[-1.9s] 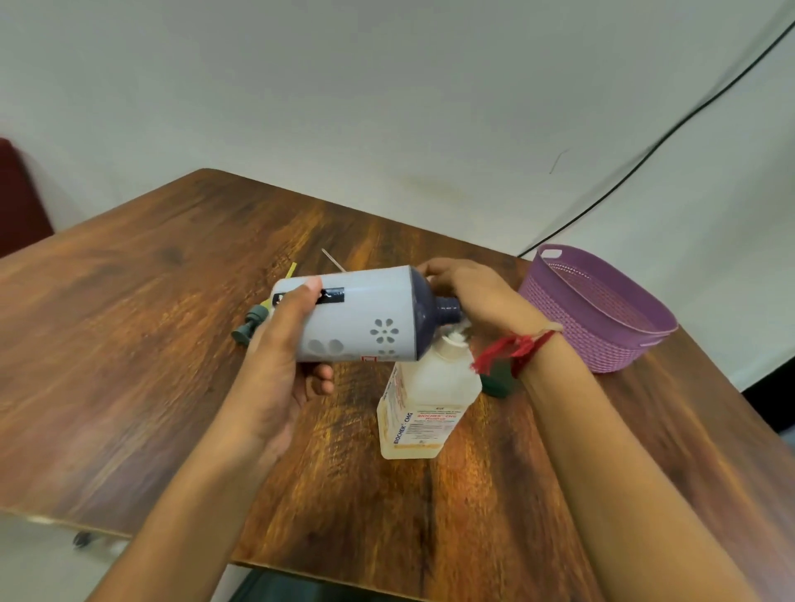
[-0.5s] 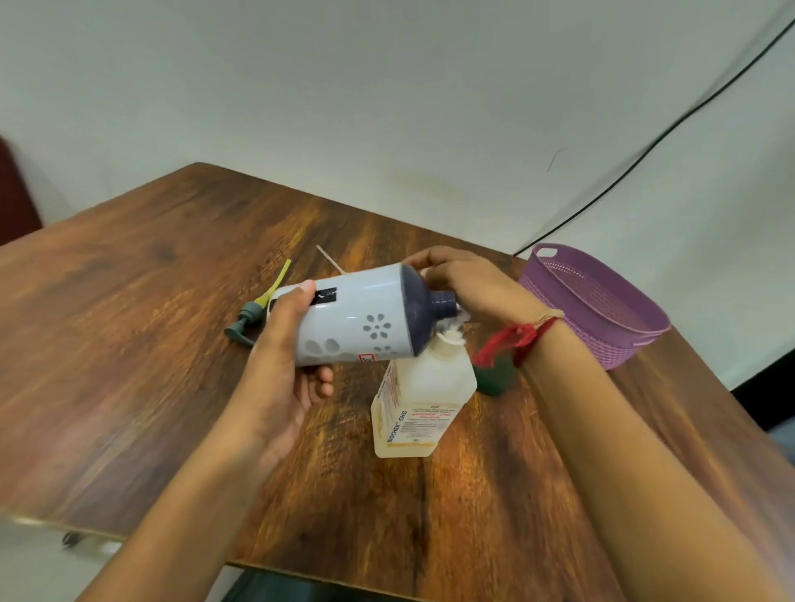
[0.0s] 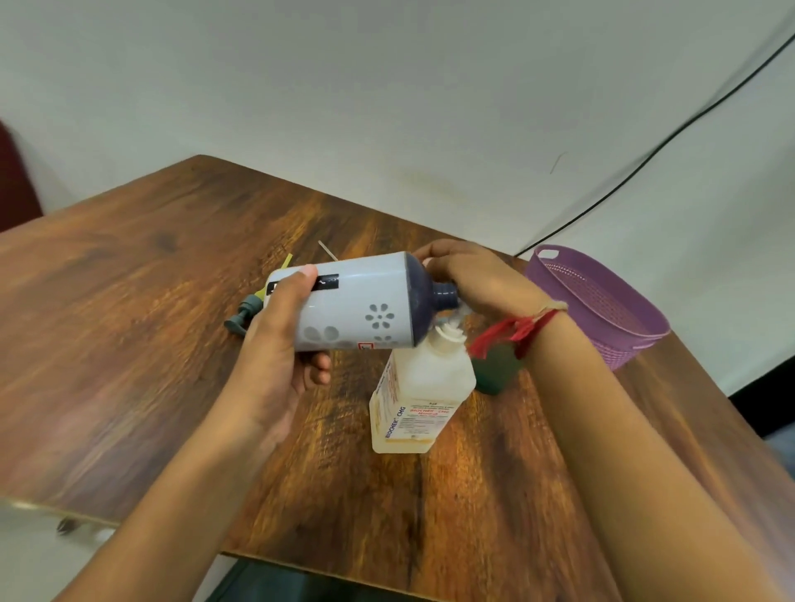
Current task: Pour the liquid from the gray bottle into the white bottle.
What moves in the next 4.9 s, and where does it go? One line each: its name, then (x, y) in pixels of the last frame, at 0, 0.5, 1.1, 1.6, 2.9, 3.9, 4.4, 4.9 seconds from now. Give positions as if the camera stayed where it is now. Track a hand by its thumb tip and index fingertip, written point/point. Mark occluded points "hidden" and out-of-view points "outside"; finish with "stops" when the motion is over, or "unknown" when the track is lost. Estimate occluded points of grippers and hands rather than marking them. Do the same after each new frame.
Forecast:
right hand: (427, 266)/(403, 269) (430, 273)/(404, 276) (423, 266)/(417, 255) (422, 253)/(405, 269) (430, 269)/(405, 278) (437, 275)/(406, 276) (430, 267)/(406, 274) (434, 273)/(410, 270)

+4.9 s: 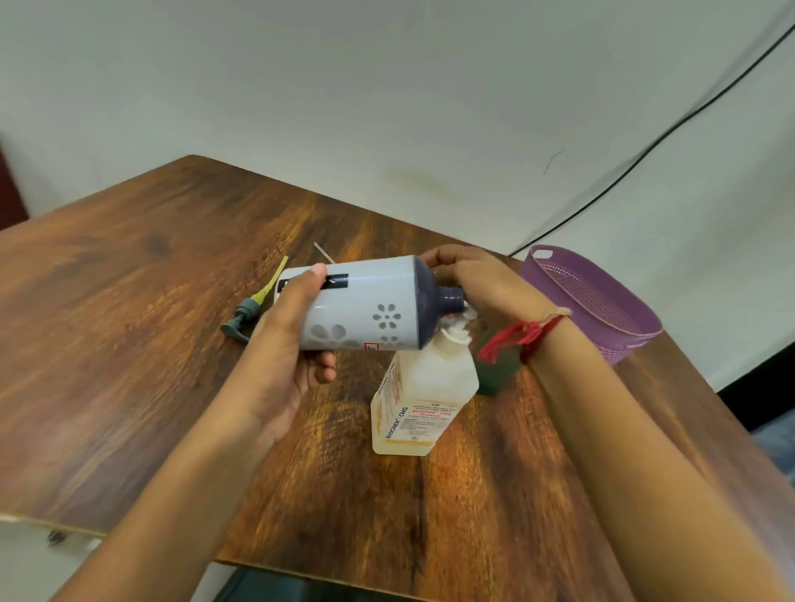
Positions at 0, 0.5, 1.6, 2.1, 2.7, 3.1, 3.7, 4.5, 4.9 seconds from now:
gray flower-patterned bottle with dark top: (363, 304) (357, 314) (362, 304) (360, 305) (356, 306) (353, 318) (355, 306) (360, 309) (363, 303)
left hand: (322, 263)/(344, 286) (315, 275)/(336, 298) (325, 259)/(343, 284) (326, 260)/(340, 289) (323, 258)/(340, 288) (316, 276)/(334, 302) (325, 257)/(338, 287) (321, 269)/(344, 291) (325, 262)/(345, 286)
right hand: (434, 277)/(410, 274) (440, 276)/(407, 276) (427, 271)/(407, 274) (423, 284)/(396, 274) (425, 284)/(397, 283) (432, 290)/(401, 289) (426, 280)/(396, 281) (423, 274)/(403, 281) (426, 264)/(407, 274)

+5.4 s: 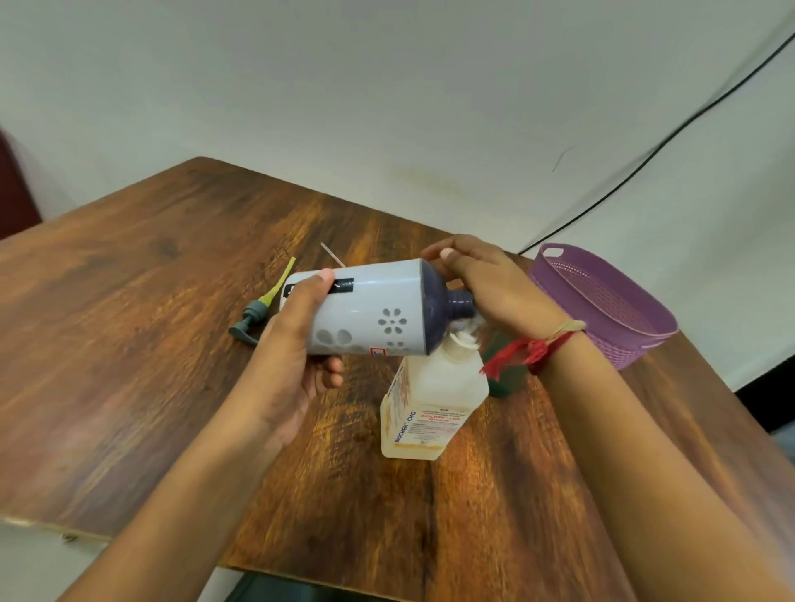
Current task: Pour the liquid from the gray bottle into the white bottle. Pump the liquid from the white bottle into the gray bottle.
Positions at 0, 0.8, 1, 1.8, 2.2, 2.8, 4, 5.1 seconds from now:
gray flower-patterned bottle with dark top: (370, 308) (367, 314) (372, 322) (322, 368) (354, 422) (508, 497) (493, 472) (495, 457)
white pump bottle: (432, 398) (432, 398) (432, 398) (432, 398) (432, 398) (432, 398) (414, 375) (409, 382)
left hand: (330, 268)/(351, 292) (325, 280)/(351, 307) (332, 291)/(365, 319) (265, 347)/(314, 369) (296, 415)/(374, 430) (454, 565)/(427, 476) (418, 395)/(403, 310) (503, 285)/(477, 310)
right hand: (444, 249)/(418, 258) (436, 267)/(412, 274) (433, 255)/(413, 264) (596, 276)/(563, 273) (468, 461)/(463, 410) (472, 547)/(553, 433) (452, 487)/(515, 421) (451, 468)/(532, 417)

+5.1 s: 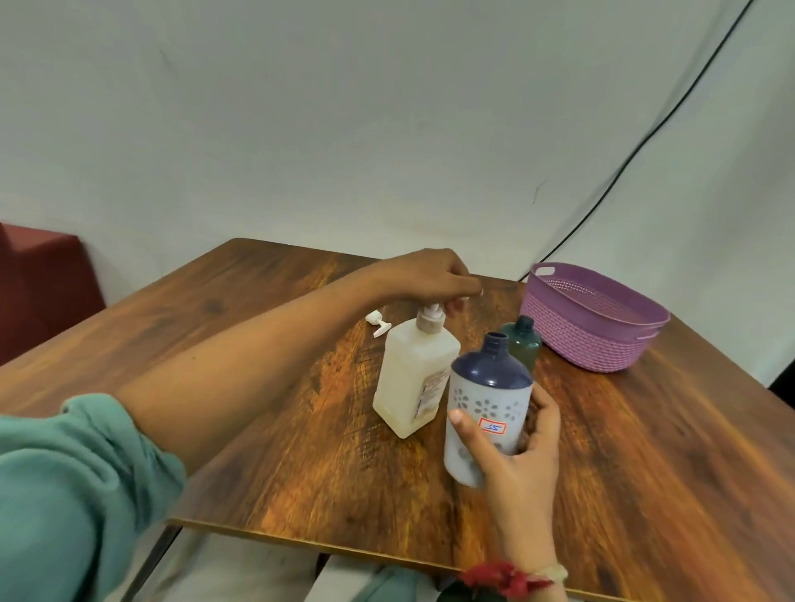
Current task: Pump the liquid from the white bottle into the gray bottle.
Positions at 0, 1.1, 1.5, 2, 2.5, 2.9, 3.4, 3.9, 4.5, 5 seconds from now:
gray flower-patterned bottle with dark top: (487, 411) (466, 428) (470, 399) (464, 374) (464, 369) (478, 367) stops
left hand: (480, 285)/(462, 307) (472, 281)/(434, 329) (477, 284)/(434, 334) (495, 273)/(464, 309) (488, 268)/(463, 317) (475, 290)/(462, 314) (459, 306)/(451, 322) (462, 303)/(451, 311) (455, 307)/(447, 318) (452, 316)/(445, 325)
right hand: (451, 421)/(514, 377) (433, 440)/(492, 395) (444, 412)/(495, 366) (434, 369)/(485, 338) (442, 376)/(484, 335) (448, 362)/(489, 325) (464, 365)/(485, 328) (451, 360)/(488, 327) (466, 365)/(484, 326) (465, 370)/(482, 329)

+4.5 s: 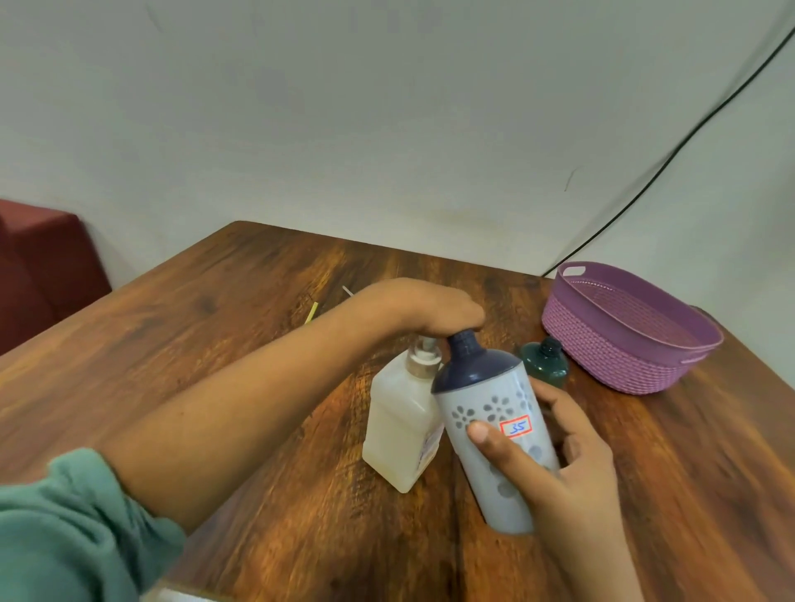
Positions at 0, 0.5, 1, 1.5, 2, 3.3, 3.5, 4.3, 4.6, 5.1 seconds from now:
gray flower-patterned bottle with dark top: (494, 433) (492, 437) (498, 435) (495, 433) (486, 437) (489, 440) (491, 443) (482, 442) (487, 447) (488, 450)
left hand: (468, 330)/(458, 339) (465, 340)/(455, 348) (467, 336)/(460, 341) (483, 319)/(470, 336) (478, 338)/(469, 358) (474, 333)/(465, 356) (478, 327)/(468, 353) (475, 321)/(466, 349) (482, 310)/(471, 340) (482, 329)/(474, 360)
right hand: (479, 447)/(504, 377) (478, 453)/(501, 381) (485, 455)/(503, 380) (485, 453)/(500, 379) (474, 457)/(489, 383) (475, 463)/(493, 386) (477, 468)/(493, 388) (467, 467)/(482, 390) (473, 474)/(489, 394) (476, 472)/(494, 394)

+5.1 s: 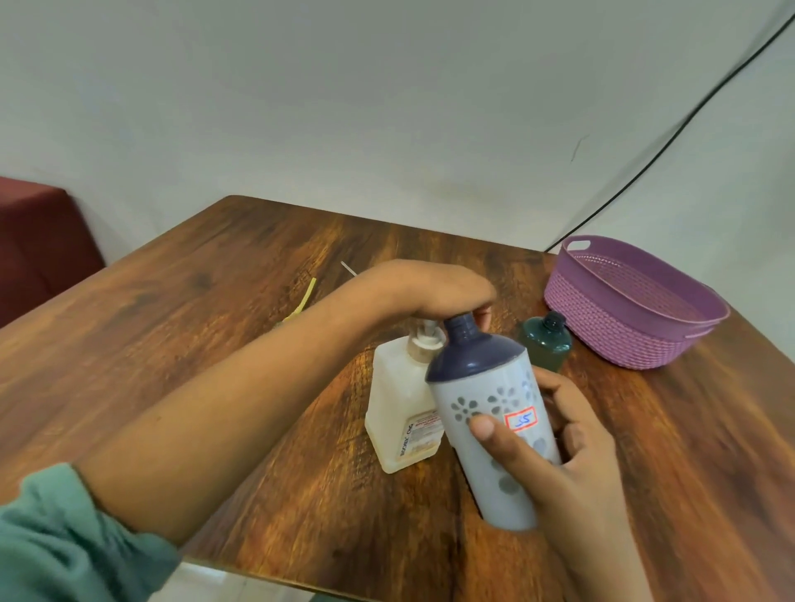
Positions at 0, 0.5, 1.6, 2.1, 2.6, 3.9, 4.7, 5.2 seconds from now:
left hand: (486, 303)/(477, 335) (482, 301)/(465, 325) (483, 300)/(469, 330) (492, 294)/(477, 323) (485, 299)/(475, 326) (508, 295)/(486, 320) stops

